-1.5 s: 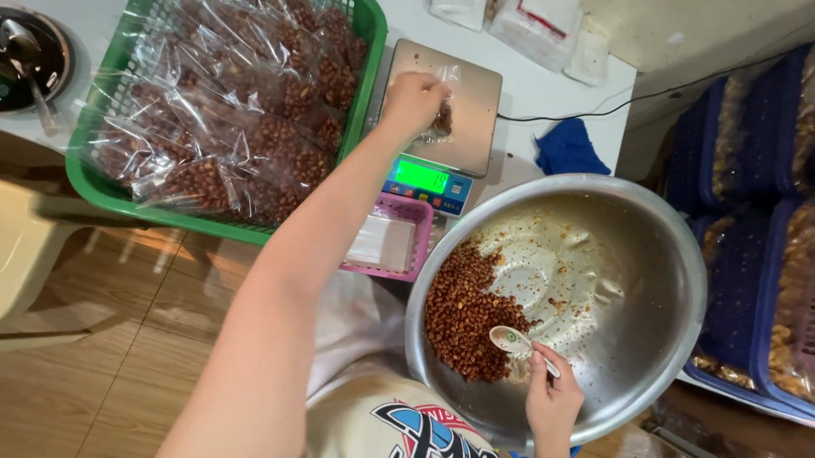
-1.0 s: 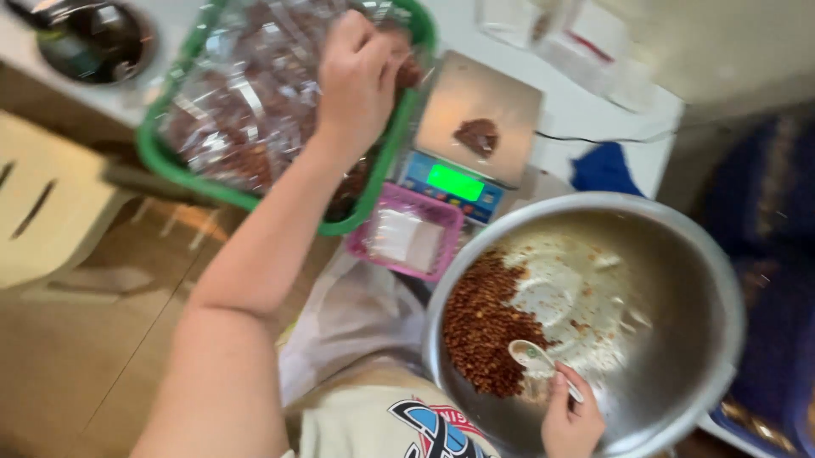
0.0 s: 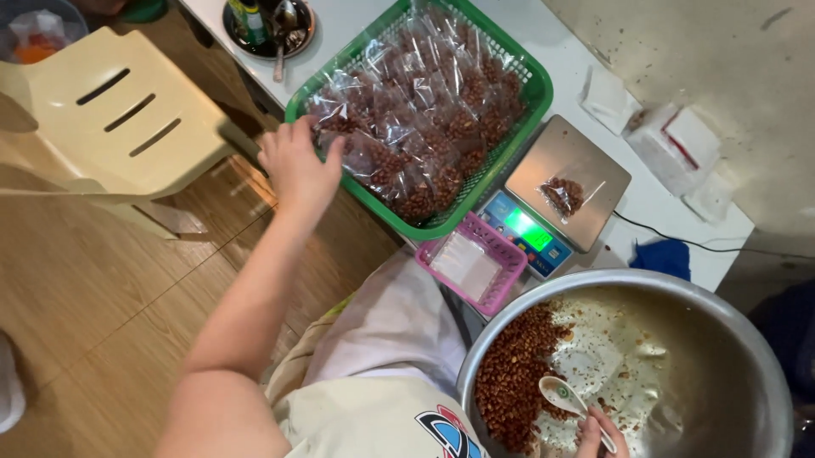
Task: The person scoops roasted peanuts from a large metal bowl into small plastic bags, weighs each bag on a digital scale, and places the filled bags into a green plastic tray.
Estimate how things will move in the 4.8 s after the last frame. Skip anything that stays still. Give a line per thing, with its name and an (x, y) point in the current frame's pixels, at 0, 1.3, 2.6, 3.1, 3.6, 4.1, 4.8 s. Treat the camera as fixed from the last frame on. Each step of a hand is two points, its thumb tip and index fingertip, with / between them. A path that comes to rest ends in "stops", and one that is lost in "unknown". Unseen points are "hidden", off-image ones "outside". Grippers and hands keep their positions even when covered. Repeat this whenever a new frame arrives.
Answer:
white plastic spoon: (572, 403) (583, 391) (549, 424) (586, 447) (574, 431) (600, 444) (614, 454)
small clear peanut bag: (336, 130) (382, 134) hidden hidden hidden hidden hidden
small clear peanut bag: hidden hidden (547, 265) (557, 385) (503, 261) (560, 346) (556, 422)
left hand: (344, 139)/(323, 127) (398, 181)/(390, 119) (545, 258)/(535, 260) (567, 365)/(566, 362) (505, 257)/(508, 250) (563, 327)/(564, 316) (590, 413)/(587, 408)
right hand: (593, 415)/(594, 408) (591, 410)/(592, 396) (558, 425)/(545, 415) outside/(601, 454) (604, 454)/(593, 439) outside/(621, 457) outside

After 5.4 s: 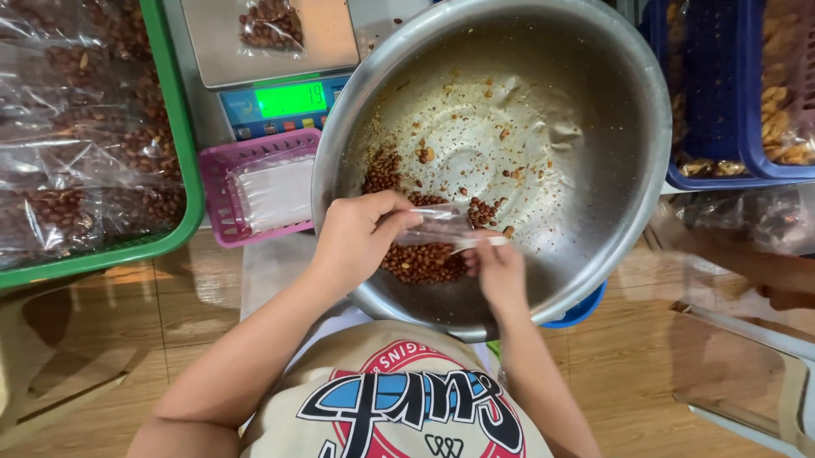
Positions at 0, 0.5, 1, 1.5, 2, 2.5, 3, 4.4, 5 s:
white plastic spoon: (471, 243) (549, 258) (535, 245) (513, 239) (489, 240) (493, 226) (463, 252) (475, 248) (533, 251)
small clear peanut bag: (271, 23) (271, 23) (271, 23) (271, 23) (204, 12) outside (8, 215) hidden hidden
small clear peanut bag: (436, 225) (447, 256) (455, 256) outside (274, 20) (277, 32) stops
small clear peanut bag: hidden hidden hidden hidden hidden hidden hidden (288, 186) (435, 264)
left hand: (414, 214)/(416, 216) (442, 248)/(438, 243) (473, 274)/(473, 243) outside/(288, 2) outside outside (142, 220)/(111, 216) (259, 173)/(273, 171) (434, 259)/(433, 250)
right hand: (485, 240)/(472, 237) (590, 252)/(570, 249) (546, 292)/(545, 278) (548, 255)/(542, 242) (519, 249)/(512, 238) (519, 234)/(516, 220) (489, 246)/(483, 242) (483, 242)/(477, 242) (574, 244)/(554, 242)

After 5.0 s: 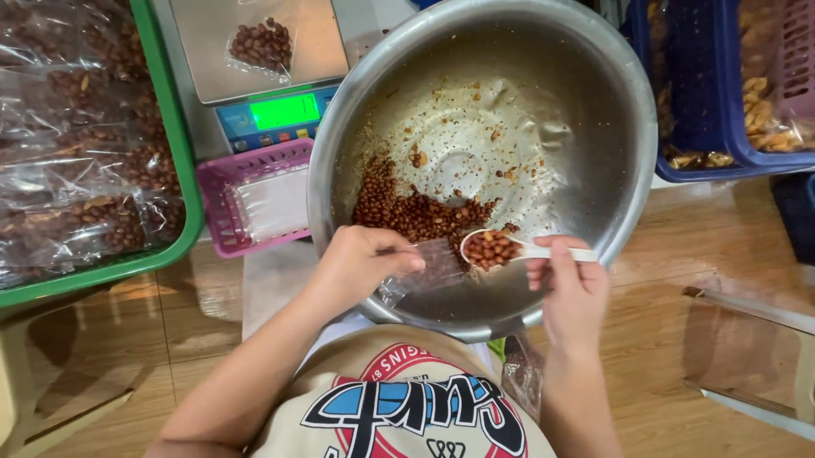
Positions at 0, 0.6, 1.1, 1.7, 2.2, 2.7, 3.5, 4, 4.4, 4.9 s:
white plastic spoon: (520, 251) (492, 264) (506, 236) (444, 251) (532, 238) (540, 233) (452, 258) (457, 255) (507, 241) (517, 237)
small clear peanut bag: (261, 43) (261, 43) (261, 43) outside (426, 239) (423, 231) (235, 61) (235, 61) (235, 61) (196, 9)
small clear peanut bag: (423, 267) (443, 259) (264, 10) (243, 51) (243, 51) (243, 51) outside (341, 173) (434, 255) (268, 49)
left hand: (420, 262)/(419, 254) (453, 276)/(463, 244) outside/(279, 15) outside (425, 272)/(428, 205) (417, 234)/(432, 217) outside (348, 208)/(334, 136) (421, 286)/(438, 222) (267, 43)/(277, 74)
right hand: (559, 242)/(540, 241) (518, 305)/(513, 295) (534, 248)/(530, 238) (462, 247)/(455, 247) (565, 247)/(554, 244) (566, 274)/(558, 261) (471, 255)/(468, 250) (482, 253)/(475, 249) (540, 274)/(535, 262) (544, 263)/(542, 251)

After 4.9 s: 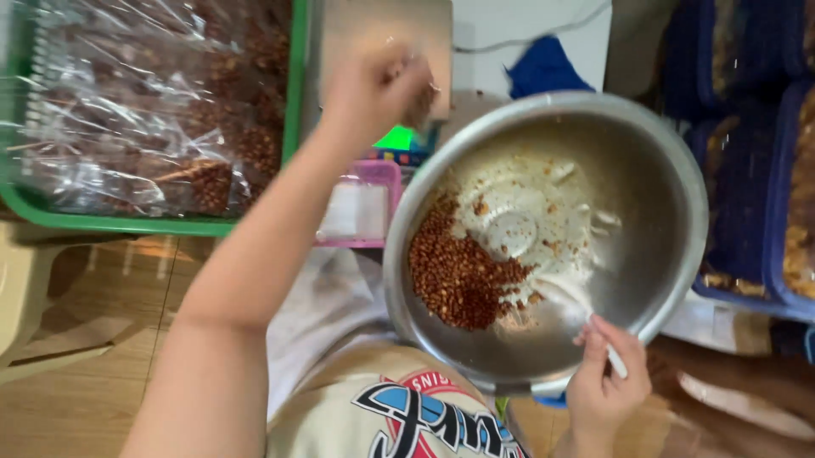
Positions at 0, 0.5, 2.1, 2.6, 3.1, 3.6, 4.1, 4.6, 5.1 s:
white plastic spoon: (576, 303) (544, 309) hidden hidden (529, 297) (487, 288) (549, 297) (579, 304) (603, 293)
small clear peanut bag: (374, 41) outside hidden hidden hidden hidden hidden hidden hidden
small clear peanut bag: (415, 87) (384, 95) stops
small clear peanut bag: hidden hidden hidden hidden hidden (369, 185) (490, 281) (498, 293) (507, 293)
left hand: (425, 84)/(419, 109) outside (342, 223)/(344, 223) (348, 199)/(359, 188) (354, 192)/(358, 180) (341, 175)/(345, 186) (472, 278)/(468, 278) (490, 284)/(477, 286) (523, 297)/(531, 288)
right hand: (598, 333)/(597, 322) (567, 327)/(563, 317) unknown

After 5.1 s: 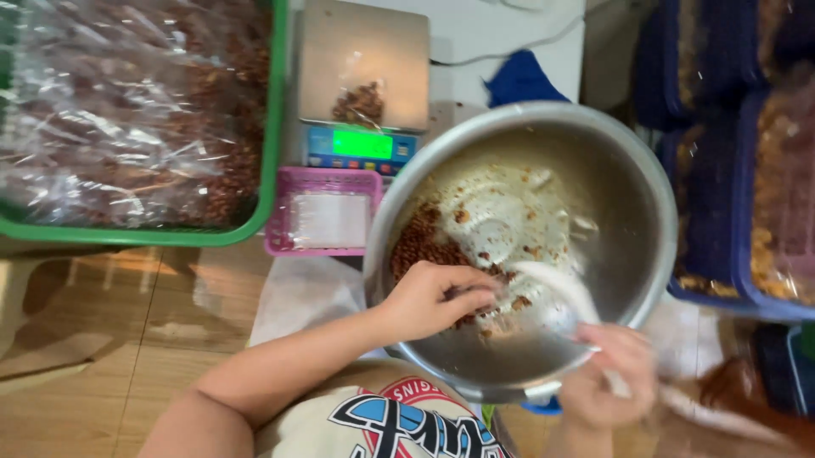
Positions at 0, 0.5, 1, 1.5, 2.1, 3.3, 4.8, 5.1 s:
white plastic spoon: (570, 293) (521, 305) (493, 311) (497, 323) (502, 339) (510, 300) (497, 287) (502, 274)
small clear peanut bag: (359, 100) (349, 98) (438, 206) (468, 316) (460, 310) (384, 113) (343, 92) (343, 92)
small clear peanut bag: (479, 295) (363, 105) (356, 100) (356, 100) (356, 100) hidden hidden hidden
left hand: (492, 299)/(501, 290) (373, 61)/(361, 43) (439, 201)/(433, 183) (469, 312)/(490, 303) (473, 297)/(488, 308) (398, 101)/(404, 119) (323, 228)/(338, 208) (329, 202)/(329, 188)
right hand: (602, 353)/(602, 362) (556, 327)/(549, 314) (512, 308)/(516, 308) (488, 331)/(477, 317) (486, 331)/(478, 308) (523, 306)/(522, 300) (513, 288)/(510, 295) (516, 287)/(510, 284)

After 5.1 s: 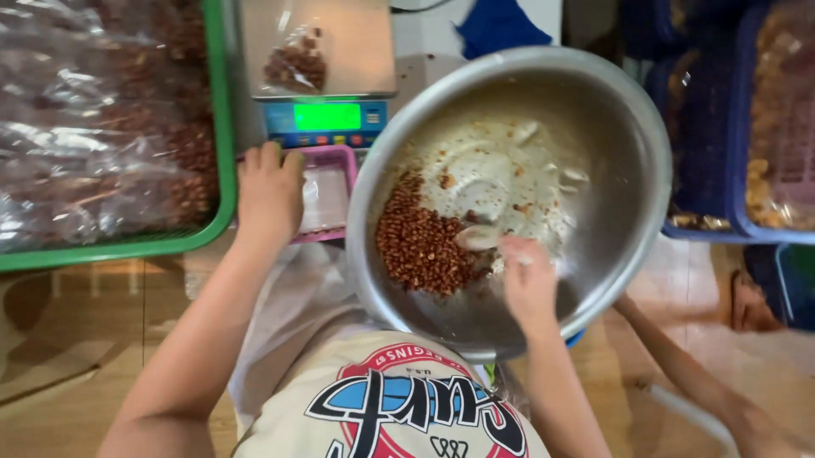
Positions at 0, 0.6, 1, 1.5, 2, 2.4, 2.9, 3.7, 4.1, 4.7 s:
white plastic spoon: (490, 240) (477, 272) (485, 263) (517, 274) (568, 248) (502, 276) (506, 263) (514, 274) (457, 258) (556, 269)
small clear peanut bag: (295, 59) (295, 59) (295, 59) (295, 59) (295, 59) (276, 0) outside hidden hidden hidden
small clear peanut bag: hidden (289, 147) (407, 257) (479, 281) (431, 202) (294, 75) stops
small clear peanut bag: hidden hidden hidden hidden hidden hidden hidden hidden (316, 185) (440, 276)
left hand: (299, 186)/(297, 171) (277, 155)/(280, 157) (405, 264)/(399, 249) (468, 274)/(465, 271) (441, 202)/(449, 201) (303, 5)/outside outside (285, 202)/(292, 184) (300, 176)/(310, 177) (441, 270)/(438, 268)
right hand: (506, 253)/(499, 250) (478, 257)/(480, 272) (515, 252)/(499, 254) (545, 273)/(534, 280) (601, 281)/(592, 268) (531, 290)/(522, 279) (527, 265)/(522, 259) (533, 263)/(530, 267) (472, 247)/(460, 251) (605, 265)/(583, 265)

